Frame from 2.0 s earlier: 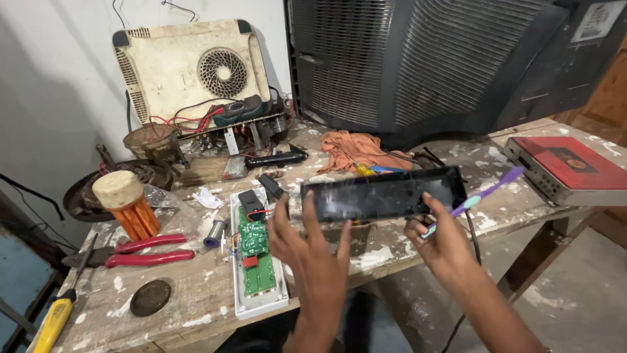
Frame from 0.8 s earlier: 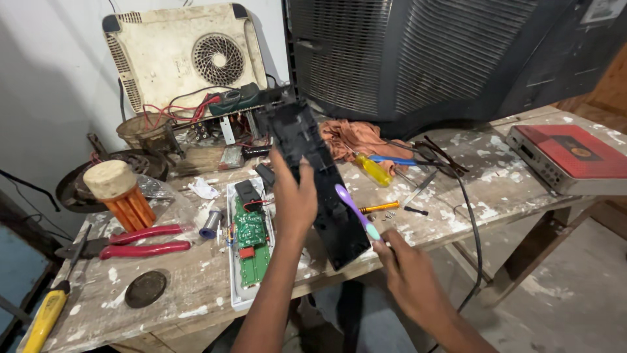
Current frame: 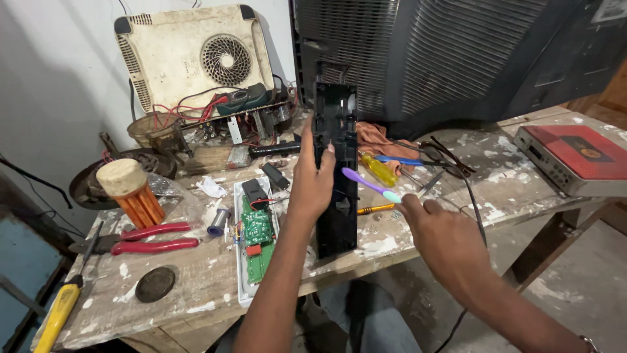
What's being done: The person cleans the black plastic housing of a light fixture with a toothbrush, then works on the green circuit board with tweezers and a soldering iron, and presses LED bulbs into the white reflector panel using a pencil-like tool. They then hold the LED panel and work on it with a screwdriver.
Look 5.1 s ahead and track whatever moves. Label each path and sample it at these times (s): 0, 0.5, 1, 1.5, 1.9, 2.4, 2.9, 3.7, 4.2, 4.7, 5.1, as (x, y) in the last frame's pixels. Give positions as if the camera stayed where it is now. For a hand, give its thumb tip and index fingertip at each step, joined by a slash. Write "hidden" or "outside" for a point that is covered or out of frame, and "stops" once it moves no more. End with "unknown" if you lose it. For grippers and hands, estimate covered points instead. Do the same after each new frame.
black plastic light housing: (336, 169) (348, 166) (345, 166) (343, 167) (324, 170) (331, 171) (343, 166) (347, 162) (347, 160) (334, 163) (338, 161)
purple and mint toothbrush: (384, 192) (390, 207) (388, 206) (386, 210) (352, 219) (356, 244) (385, 232) (386, 241) (387, 221) (383, 233) (381, 257)
left hand: (330, 147)/(312, 111) (325, 137)/(327, 112) (323, 138)/(324, 117) (320, 140)/(324, 119) (297, 149)/(293, 126) (308, 144)/(306, 123) (325, 140)/(322, 118) (329, 133)/(327, 111) (329, 133)/(327, 112) (314, 137)/(309, 117) (317, 138)/(314, 114)
right hand: (406, 214)/(415, 205) (413, 231)/(412, 213) (413, 228)/(417, 220) (405, 237)/(407, 227) (364, 243)/(364, 256) (375, 272)/(381, 271) (414, 251)/(414, 239) (417, 268)/(423, 251) (414, 236)/(430, 231) (405, 254)/(428, 257) (397, 289)/(413, 287)

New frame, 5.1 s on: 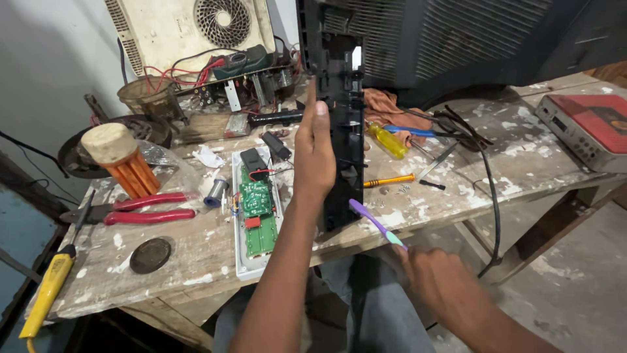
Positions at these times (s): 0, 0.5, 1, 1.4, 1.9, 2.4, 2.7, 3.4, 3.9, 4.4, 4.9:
purple and mint toothbrush: (385, 232) (376, 236) (376, 236) (382, 229) (365, 246) (377, 232) (373, 239) (390, 219) (389, 216) (385, 227) (385, 197)
left hand: (321, 105)/(318, 79) (322, 108)/(317, 80) (329, 105)/(325, 79) (327, 106)/(323, 81) (327, 105)/(325, 80) (321, 109)/(315, 83) (331, 106)/(325, 82) (326, 107)/(321, 82) (324, 107)/(320, 82) (310, 109)/(307, 82) (308, 109)/(305, 80)
right hand: (400, 264)/(416, 262) (397, 268)/(406, 263) (391, 261)/(416, 280) (396, 254)/(417, 264) (379, 269)/(402, 284) (398, 263)/(416, 269) (384, 269)/(409, 273) (411, 244)/(431, 249) (409, 238)/(428, 232) (401, 246)/(415, 252) (405, 214)/(430, 213)

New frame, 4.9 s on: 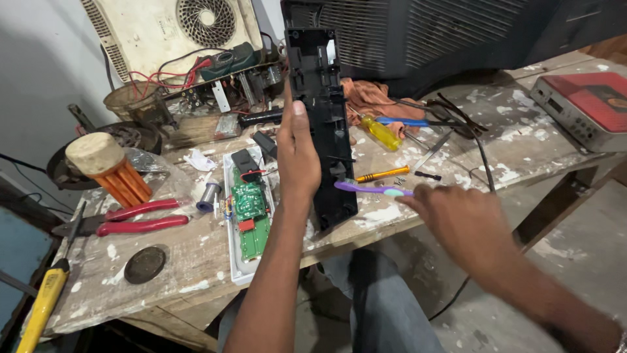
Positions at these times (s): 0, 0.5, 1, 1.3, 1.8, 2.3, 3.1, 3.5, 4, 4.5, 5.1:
black plastic light housing: (325, 127) (339, 123) (342, 123) (344, 121) (343, 123) (339, 125) (346, 125) stops
purple and mint toothbrush: (382, 190) (390, 172) (391, 163) (405, 161) (435, 136) (390, 154) (403, 134) (400, 140) (374, 132) (382, 135) (391, 114)
left hand: (297, 105)/(293, 76) (317, 100)/(311, 74) (321, 101)/(315, 74) (324, 100)/(320, 72) (323, 102)/(317, 73) (317, 105)/(314, 77) (325, 103)/(321, 77) (328, 102)/(324, 73) (323, 105)/(319, 76) (321, 106)/(318, 79) (322, 105)/(323, 75)
right hand: (403, 206)/(428, 203) (409, 176)/(447, 174) (413, 170)/(446, 159) (430, 168)/(457, 154) (475, 151)/(484, 148) (414, 165)/(452, 175) (422, 152)/(454, 163) (412, 155)/(447, 185) (386, 150)/(399, 171) (398, 155)/(413, 179) (405, 135)/(419, 164)

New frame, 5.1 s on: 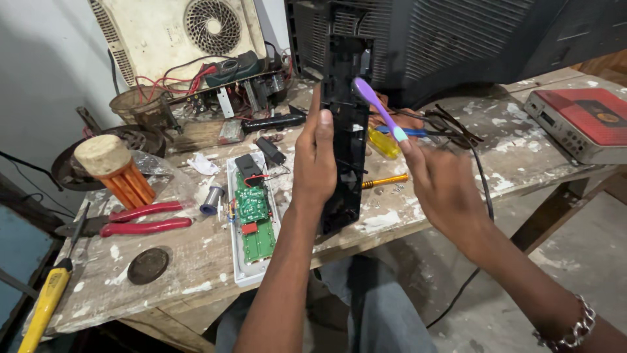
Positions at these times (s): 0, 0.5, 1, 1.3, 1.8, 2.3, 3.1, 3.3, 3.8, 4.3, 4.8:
black plastic light housing: (346, 133) (349, 134) (352, 133) (350, 134) (349, 134) (348, 133) (337, 137) (332, 137) (348, 134) (348, 134) (344, 136)
purple and mint toothbrush: (391, 124) (383, 100) (413, 59) (425, 28) (429, 29) (427, 40) (366, 130) (366, 123) (414, 104) (405, 105) (374, 112)
left hand: (325, 113)/(326, 84) (328, 115)/(324, 85) (331, 116)/(326, 88) (330, 116)/(325, 88) (330, 117)/(323, 88) (326, 118)/(322, 86) (313, 116)/(307, 89) (308, 120)/(305, 90) (328, 114)/(323, 87) (326, 115)/(322, 87) (322, 119)/(321, 89)
right hand: (404, 144)/(417, 173) (388, 128)/(414, 143) (454, 60)/(444, 47) (457, 28)/(451, 20) (474, 19)/(466, 19) (462, 44)/(461, 46) (378, 149)/(390, 178) (381, 144)/(398, 161) (439, 123)/(466, 116) (426, 121)/(436, 118) (383, 138)/(389, 156)

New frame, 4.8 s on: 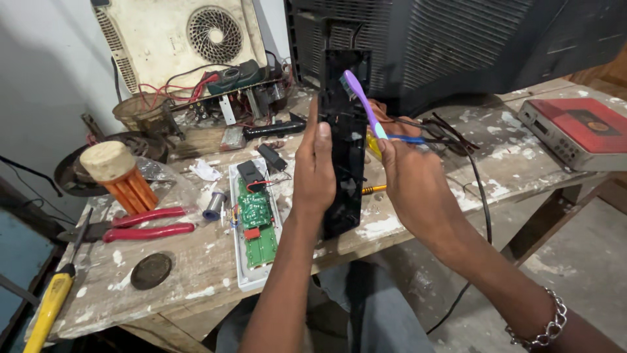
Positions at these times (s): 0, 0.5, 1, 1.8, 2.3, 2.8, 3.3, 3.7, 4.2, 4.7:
black plastic light housing: (344, 143) (332, 145) (331, 144) (329, 143) (322, 144) (312, 148) (330, 139) (332, 133) (334, 159) (354, 197)
purple and mint toothbrush: (373, 120) (348, 154) (345, 150) (344, 146) (356, 224) (357, 173) (376, 171) (376, 175) (382, 166) (390, 185)
left hand: (323, 126)/(322, 97) (308, 126)/(307, 99) (305, 127)/(300, 98) (302, 127)/(299, 100) (284, 131)/(287, 106) (274, 135)/(280, 115) (288, 123)/(315, 114) (295, 128)/(311, 117) (299, 141)/(305, 134) (341, 194)/(311, 183)
right hand: (382, 146)/(388, 163) (360, 170)/(364, 183) (356, 169)/(366, 183) (353, 169)/(366, 180) (371, 245)/(391, 250) (356, 202)/(375, 201) (368, 203)/(382, 203) (367, 203)/(383, 203) (382, 194)/(396, 193) (400, 212)/(412, 212)

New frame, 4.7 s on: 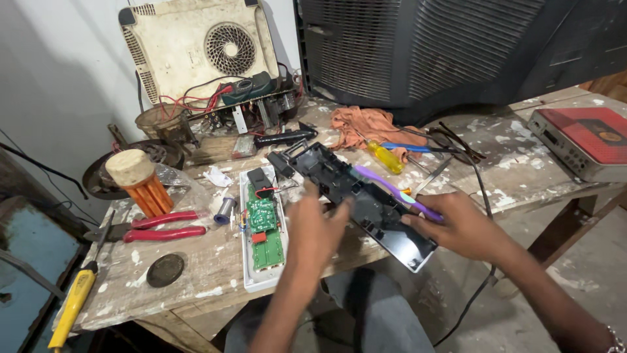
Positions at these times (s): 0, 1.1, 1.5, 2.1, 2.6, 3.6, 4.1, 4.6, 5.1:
black plastic light housing: (361, 204) (323, 194) (319, 191) (315, 187) stops
purple and mint toothbrush: (398, 193) (358, 175) (376, 170) (396, 166) (396, 164) (392, 175) (397, 178) (409, 171) (406, 171)
left hand: (348, 202)/(320, 190) (332, 247)/(334, 239) (318, 259)/(325, 244) (345, 208)/(346, 199) (331, 193)/(330, 177) (343, 191)/(339, 180) (358, 196)/(357, 189) (380, 188)/(375, 179) (376, 186)/(369, 178)
right hand: (407, 220)/(419, 220) (363, 200)/(371, 197) (391, 181)/(397, 177) (419, 173)/(410, 160) (419, 175)/(410, 159) (414, 174)/(409, 165) (420, 166)/(407, 163) (432, 167)/(421, 157) (442, 173)/(421, 166)

